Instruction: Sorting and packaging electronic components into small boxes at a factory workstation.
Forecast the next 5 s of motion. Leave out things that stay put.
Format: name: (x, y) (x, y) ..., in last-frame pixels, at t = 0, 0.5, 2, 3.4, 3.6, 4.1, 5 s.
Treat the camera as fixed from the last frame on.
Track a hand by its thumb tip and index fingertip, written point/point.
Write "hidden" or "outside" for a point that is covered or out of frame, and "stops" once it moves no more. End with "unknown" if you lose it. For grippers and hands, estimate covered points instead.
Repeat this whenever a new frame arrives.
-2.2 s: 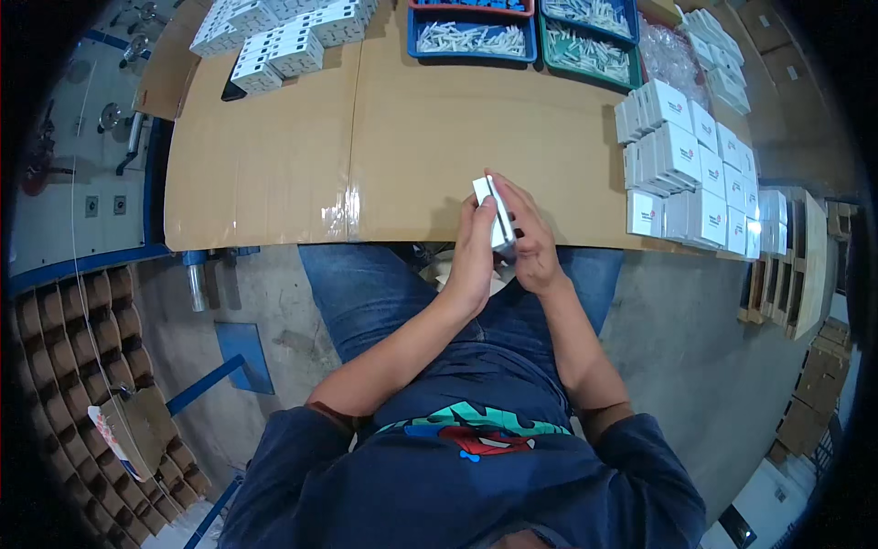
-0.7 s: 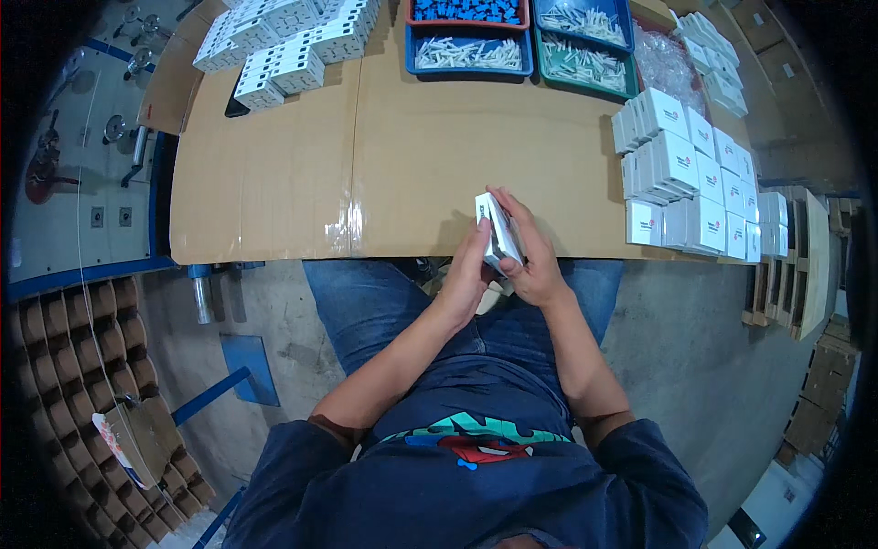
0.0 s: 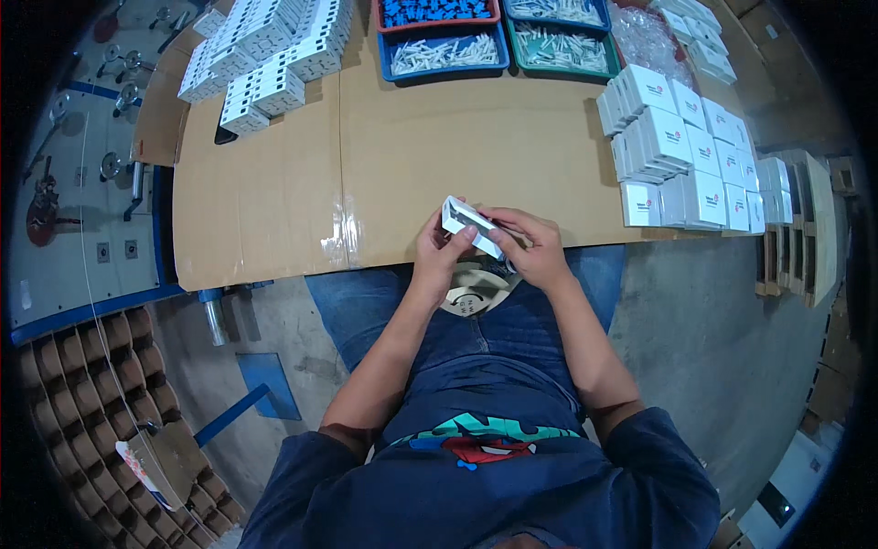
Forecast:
white plastic box base: (468, 233) (466, 233) (458, 227) (462, 220) stops
left hand: (469, 223)/(465, 205) (464, 223)/(465, 208) (446, 215)/(441, 194) (468, 225)/(434, 184) (485, 238)/(438, 181) stops
right hand: (490, 235)/(487, 212) (492, 228)/(485, 213) (486, 239)/(473, 207) (478, 241)/(473, 201) (473, 239)/(468, 201) (479, 240)/(470, 201) (482, 239)/(470, 202)

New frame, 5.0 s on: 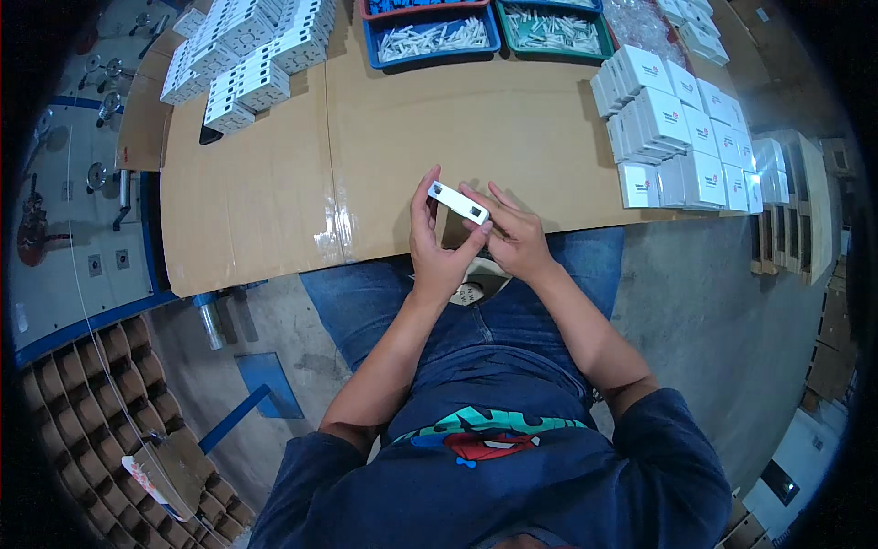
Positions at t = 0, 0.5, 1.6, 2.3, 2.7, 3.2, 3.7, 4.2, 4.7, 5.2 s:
white plastic box base: (457, 205) (456, 208) (458, 209) (446, 216) (460, 220) (473, 222) (472, 218) (474, 220) (472, 218) (484, 212)
white square box lid: (462, 199) (462, 197) (464, 200) (461, 214) (473, 224) (484, 223) (481, 219) (485, 220) (483, 215) (492, 210)
left hand: (487, 226)/(433, 172) (481, 228)/(429, 177) (482, 229)/(428, 181) (432, 198)/(453, 191) (449, 201)/(480, 205) (459, 208)/(485, 209) (461, 210)/(488, 209) (463, 211)/(488, 208) (474, 214)/(470, 196) (462, 206)/(472, 196)
right hand: (480, 225)/(467, 188) (477, 223)/(475, 179) (478, 226)/(472, 188) (463, 246)/(455, 198) (465, 246)/(458, 200) (471, 245)/(464, 196) (477, 244)/(464, 201) (484, 241)/(466, 201) (498, 220)/(472, 180) (481, 228)/(476, 182)

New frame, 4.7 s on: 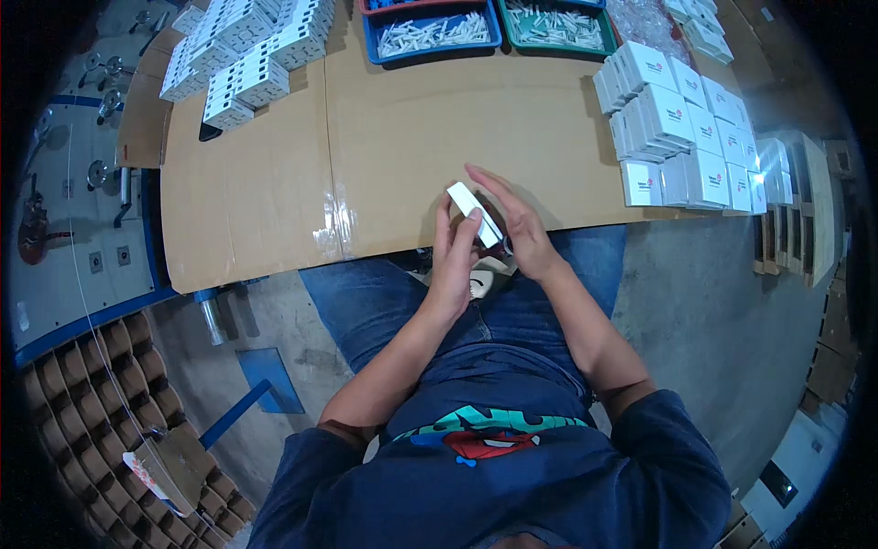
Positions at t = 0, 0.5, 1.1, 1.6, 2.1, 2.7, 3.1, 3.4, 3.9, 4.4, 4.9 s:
white plastic box base: (472, 215) (484, 209) (481, 200) (477, 203) (478, 210) (461, 208) (466, 210) (467, 213) (481, 199) stops
white square box lid: (483, 213) (492, 207) (490, 200) (488, 202) (489, 206) (474, 202) (487, 209) (486, 214) (490, 202) (495, 206) (500, 203)
left hand: (474, 211)/(470, 193) (461, 203)/(472, 193) (475, 198)/(503, 199) (475, 200)/(500, 199) (473, 202)/(496, 200) (432, 186)/(479, 195) (461, 199)/(487, 203) (460, 204)/(487, 203) (501, 234)/(456, 175) (479, 203)/(475, 176) (491, 207)/(486, 180)
right hand: (498, 218)/(471, 177) (480, 225)/(476, 179) (491, 226)/(473, 193) (497, 223)/(473, 194) (502, 217)/(473, 189) (476, 247)/(470, 189) (480, 244)/(479, 175) (489, 243)/(468, 187) (495, 216)/(489, 162) (482, 233)/(479, 176) (506, 221)/(485, 178)

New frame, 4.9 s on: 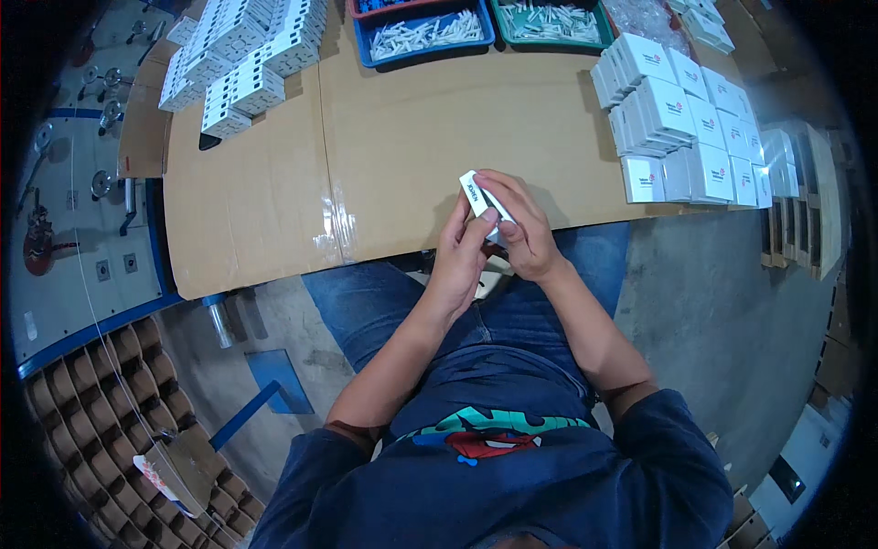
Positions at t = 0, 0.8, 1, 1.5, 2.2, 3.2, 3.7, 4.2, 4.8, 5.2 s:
white plastic box base: (477, 205) (464, 214) (464, 216) (463, 209) (450, 216) (461, 205) (455, 216) (458, 216) (446, 208) (422, 153)
white square box lid: (495, 205) (472, 196) (472, 195) (470, 193) (460, 198) (473, 207) (465, 206) (469, 205) (517, 176) (520, 143)
left hand: (487, 209)/(482, 180) (468, 209)/(469, 195) (465, 210)/(466, 199) (451, 197)/(468, 195) (421, 189)/(471, 191) (470, 205)/(452, 167) (467, 207)/(450, 175) (469, 207)/(453, 178) (426, 197)/(432, 172) (449, 192)/(384, 160)
right hand: (500, 223)/(479, 179) (487, 216)/(474, 185) (486, 213)/(472, 187) (487, 213)/(474, 183) (471, 236)/(463, 192) (469, 232)/(464, 176) (475, 221)/(460, 184) (484, 213)/(467, 183) (539, 168)/(527, 156) (521, 181)/(535, 154)

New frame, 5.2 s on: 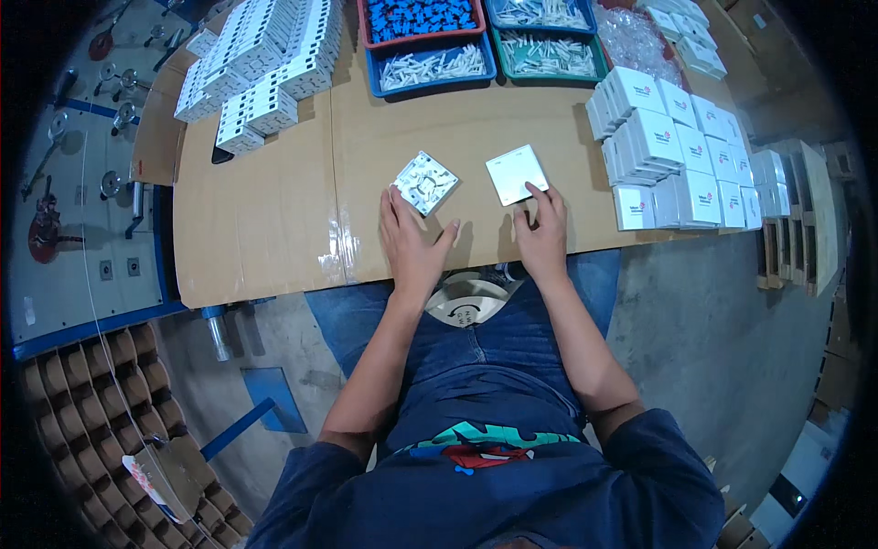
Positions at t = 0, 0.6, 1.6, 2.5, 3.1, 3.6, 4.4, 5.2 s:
small clear plastic bag: hidden hidden hidden hidden (668, 52) (507, 205) (466, 235) (470, 232)
left hand: (450, 220)/(390, 187) (464, 198)/(399, 167) (451, 229)/(383, 191) (448, 236)/(387, 195) (442, 236)/(389, 198) (503, 231)/(498, 225) (463, 232)/(451, 231) (461, 223)/(474, 252)
right hand: (518, 211)/(531, 185) (512, 221)/(509, 195) (537, 203)/(542, 176) (646, 75)/(642, 76) (674, 60)/(671, 57) (520, 218)/(521, 214) (483, 243)/(477, 237) (474, 240)/(466, 231)

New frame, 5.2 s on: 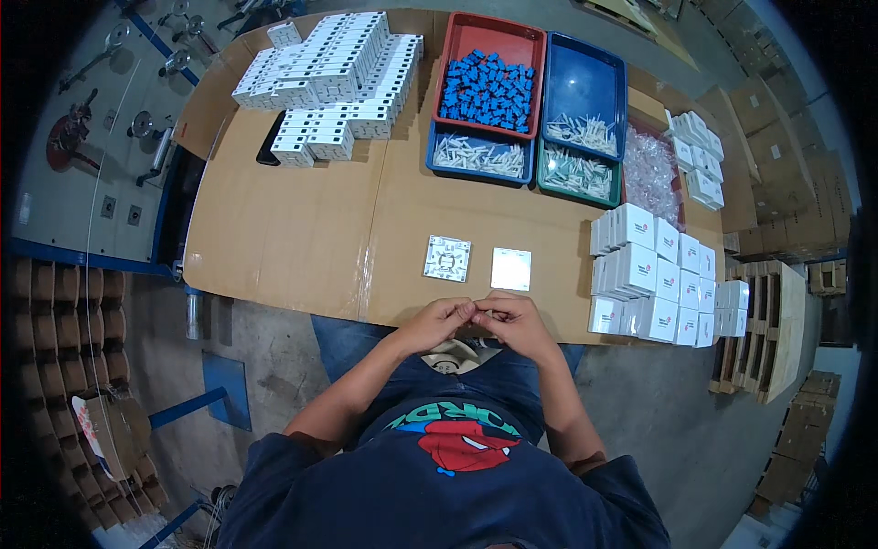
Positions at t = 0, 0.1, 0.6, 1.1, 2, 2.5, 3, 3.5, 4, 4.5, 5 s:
small clear plastic bag: (475, 309) (474, 310) (476, 306) (442, 290) (417, 282) (432, 274) stops
small white plastic wall plug: hidden hidden hidden hidden hidden (479, 255) (442, 267) hidden hidden hidden hidden
small white plastic wall plug: hidden hidden hidden hidden hidden hidden hidden hidden hidden (509, 182) (437, 266)
left hand: (471, 301)/(472, 324) (471, 302)/(472, 325) (475, 313)/(472, 317) (452, 297)/(449, 290) (432, 281)/(416, 270) (443, 281)/(429, 262) stops
right hand: (477, 317)/(472, 308) (478, 316)/(473, 308) (483, 315)/(474, 309) (501, 267)/(496, 261) (549, 162)/(553, 164) (485, 253)/(484, 252) (446, 272)/(444, 271) (486, 211)/(483, 205) (505, 171)/(509, 166) (513, 184)/(515, 180) (443, 269)/(445, 267)

